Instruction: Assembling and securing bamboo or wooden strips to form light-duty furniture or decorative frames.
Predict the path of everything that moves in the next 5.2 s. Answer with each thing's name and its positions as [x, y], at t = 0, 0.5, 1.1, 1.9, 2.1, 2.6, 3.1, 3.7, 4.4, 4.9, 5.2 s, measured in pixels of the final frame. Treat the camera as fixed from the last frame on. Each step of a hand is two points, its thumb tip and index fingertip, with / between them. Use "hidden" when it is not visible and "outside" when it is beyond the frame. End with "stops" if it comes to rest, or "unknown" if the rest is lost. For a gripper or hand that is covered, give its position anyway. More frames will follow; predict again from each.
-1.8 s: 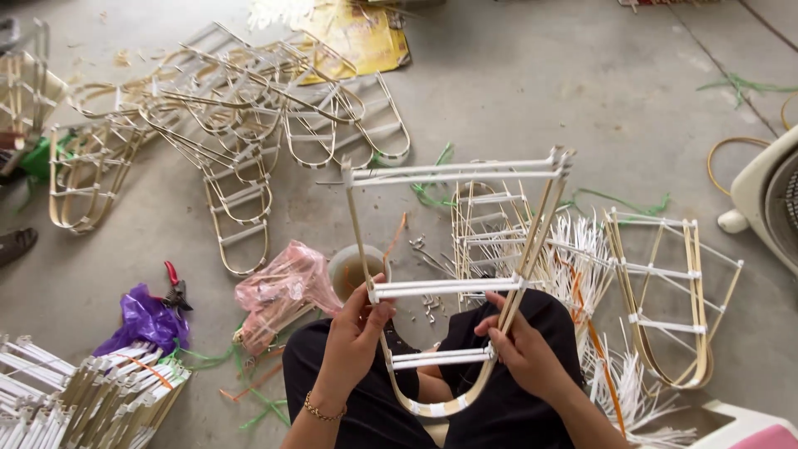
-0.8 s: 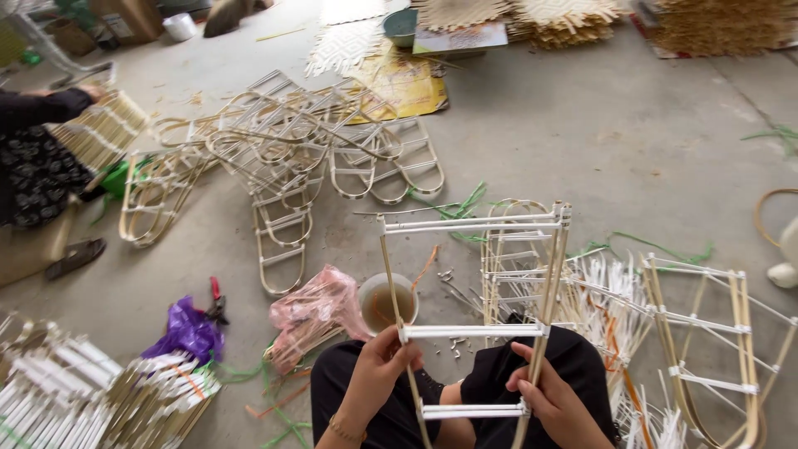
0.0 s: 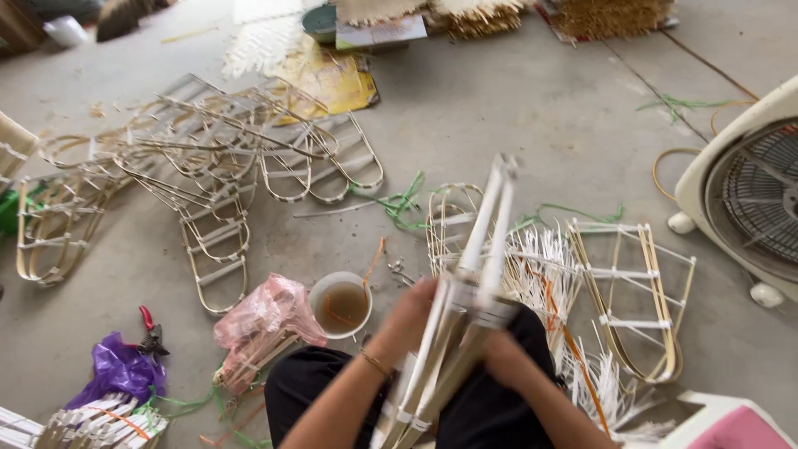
U-shaped bamboo frame with white rungs: [449, 343] [373, 350] [383, 359] [409, 374] [411, 375] [413, 385] [394, 322] [375, 260] [392, 260] [394, 267] [442, 317]
dark gray cloth: hidden outside outside outside outside outside outside [428, 349] [403, 397] [427, 337] [413, 362]
left hand: [449, 308]/[452, 288] [321, 308]/[326, 284] [364, 353]/[368, 315] [415, 446]/[407, 444] [418, 446]/[410, 445] [314, 405]/[312, 376] unknown
right hand: [473, 332]/[462, 328] [697, 362]/[617, 298] [703, 407]/[627, 320] [432, 444]/[430, 427] [429, 441]/[429, 425] outside/[444, 425] outside [437, 331]/[426, 331] [380, 377]/[389, 349] [414, 327]/[406, 316] [394, 346]/[402, 350]

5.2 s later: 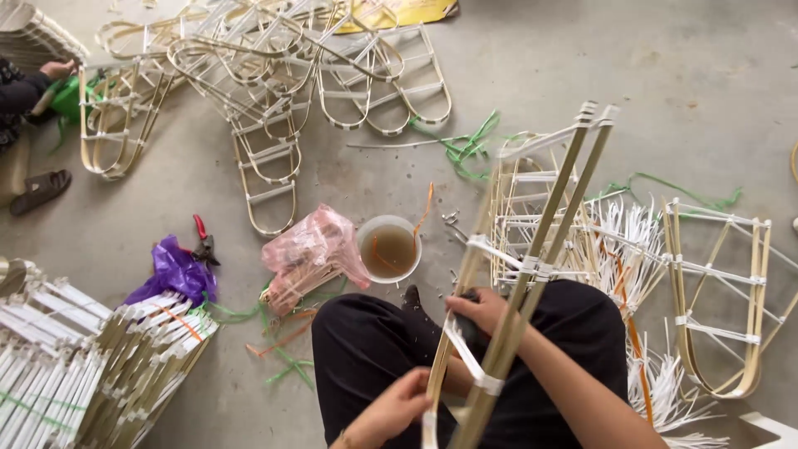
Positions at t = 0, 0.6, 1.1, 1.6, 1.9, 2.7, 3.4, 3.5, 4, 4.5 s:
U-shaped bamboo frame with white rungs: [509, 281] [502, 273] [445, 262] [461, 271] [446, 287] [461, 332] [416, 300] [436, 312] [483, 345] [463, 340]
dark gray cloth: [466, 318] [459, 325] [456, 333] [481, 287] [516, 288] [461, 326] [530, 325] [520, 315] hidden hidden
left hand: [431, 391]/[438, 371] [442, 344]/[451, 347] [438, 343]/[448, 356] [437, 356]/[445, 366] [433, 379]/[448, 378] [447, 354]/[456, 355] [369, 293]/[365, 282] [391, 318]/[387, 290] [458, 344]/[466, 360] [458, 360]/[464, 367]
right hand: [450, 299]/[455, 303] [457, 325]/[451, 323] [452, 319]/[449, 320] [458, 294]/[456, 290] [509, 269]/[499, 276] [453, 316]/[450, 316] [528, 308]/[489, 293] [507, 302]/[487, 292] [472, 312]/[467, 304] [493, 266]/[487, 273]

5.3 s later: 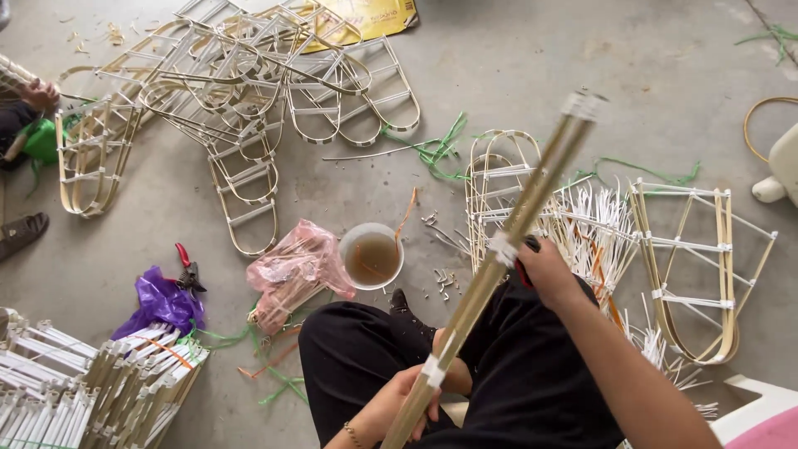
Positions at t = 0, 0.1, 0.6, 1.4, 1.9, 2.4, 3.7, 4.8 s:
U-shaped bamboo frame with white rungs: [493, 262] [484, 247] [490, 260] [515, 237] [504, 196] [520, 194] [529, 196] [468, 224]
dark gray cloth: [526, 259] [519, 269] [506, 276] [483, 287] hidden hidden [763, 421] [763, 421]
left hand: [437, 387]/[444, 381] [435, 377]/[440, 376] [443, 374]/[454, 367] [443, 376]/[458, 363] [446, 361]/[452, 338] [448, 364]/[457, 332] [415, 347]/[424, 323] [411, 332]/[420, 310]
right hand: [510, 241]/[508, 252] [504, 256]/[497, 265] [452, 299]/[453, 296] [476, 266]/[482, 276] [444, 320]/[453, 293] [454, 299]/[464, 272] [508, 294]/[498, 274] [505, 323]/[494, 317]

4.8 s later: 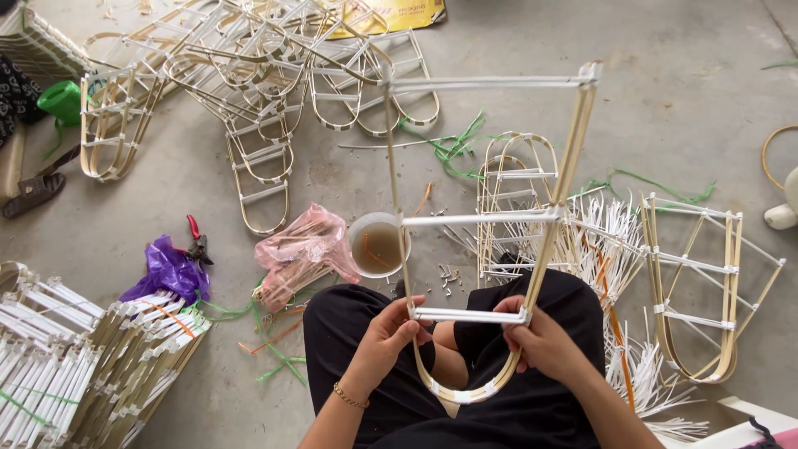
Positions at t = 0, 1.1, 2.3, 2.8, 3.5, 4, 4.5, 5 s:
U-shaped bamboo frame with white rungs: [480, 221] [459, 263] [245, 58] [271, 33] stops
U-shaped bamboo frame with white rungs: [521, 208] [521, 208] [521, 208] [521, 208] [521, 208] [524, 203] [469, 139] [481, 186]
left hand: [416, 321]/[425, 301] [412, 339]/[417, 326] [341, 206]/[319, 191] [346, 281]/[337, 276] [351, 295]/[342, 277] [346, 298]/[338, 281] [376, 224]/[367, 184] [360, 245]/[367, 231]
right hand: [509, 322]/[498, 315] [523, 273]/[510, 255] [546, 276]/[543, 265] [544, 285]/[533, 279] [580, 270]/[587, 267] [566, 241]/[567, 247] [591, 210]/[594, 178] [712, 263]/[693, 253]

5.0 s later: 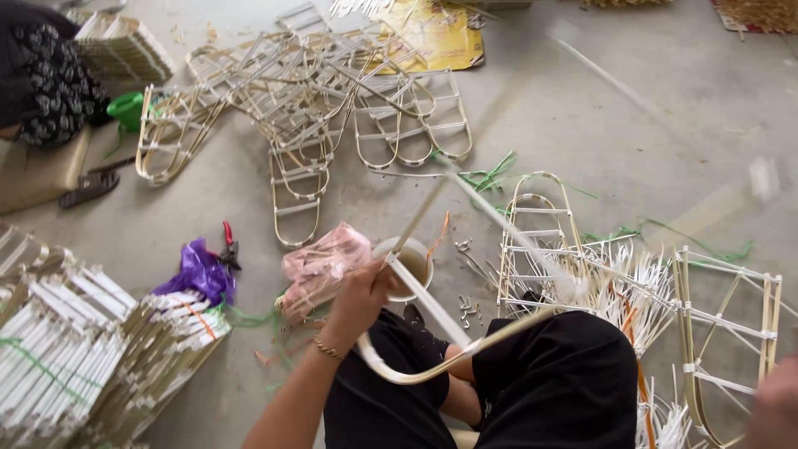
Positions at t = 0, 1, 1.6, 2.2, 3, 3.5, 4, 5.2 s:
U-shaped bamboo frame with white rungs: [511, 231] [542, 244] [466, 256] [442, 298] [487, 355] [530, 367] [514, 360] [558, 209]
left hand: [390, 274]/[397, 262] [439, 333]/[434, 311] [424, 332]/[430, 333] [398, 295]/[411, 299] [429, 334]/[433, 343] [466, 398]/[467, 364] [445, 353]/[445, 326] [458, 347]/[448, 299]
right hand: [750, 336]/[729, 323] [519, 343]/[524, 308] [501, 383]/[502, 340] [500, 426]/[500, 374] [561, 370]/[562, 336] [666, 340]/[644, 306] [664, 346]/[638, 308] [561, 357]/[557, 319]

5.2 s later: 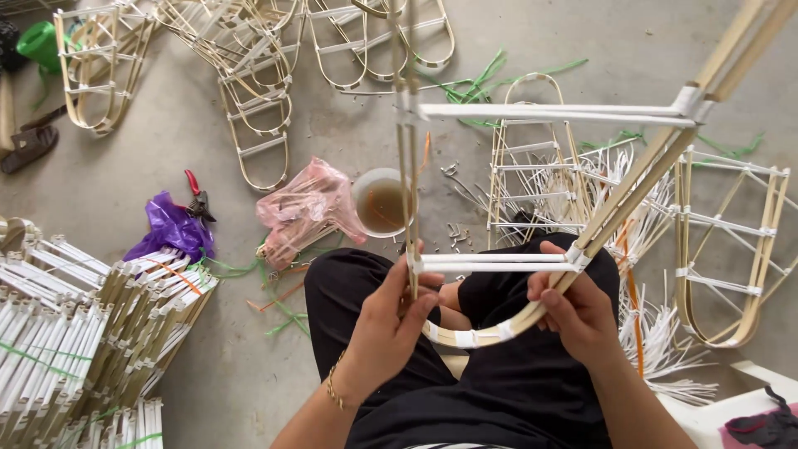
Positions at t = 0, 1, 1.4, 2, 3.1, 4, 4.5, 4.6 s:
U-shaped bamboo frame with white rungs: [549, 118] [460, 168] [242, 5] [237, 36] stops
U-shaped bamboo frame with white rungs: [586, 181] [586, 181] [586, 181] [571, 184] [493, 236] [478, 176] [500, 160] [496, 161]
left hand: [433, 300]/[419, 247] [411, 323]/[409, 295] [344, 157]/[310, 131] [366, 296]/[344, 268] [395, 240]/[393, 203] [408, 241]/[420, 223] [433, 267]/[439, 249] [432, 267]/[437, 252]
right hand: [548, 293]/[544, 251] [504, 312]/[499, 280] [498, 301]/[495, 276] [562, 207]/[581, 204] [630, 200]/[627, 167] [514, 285]/[511, 258] [565, 239]/[530, 220] [562, 239]/[527, 223]

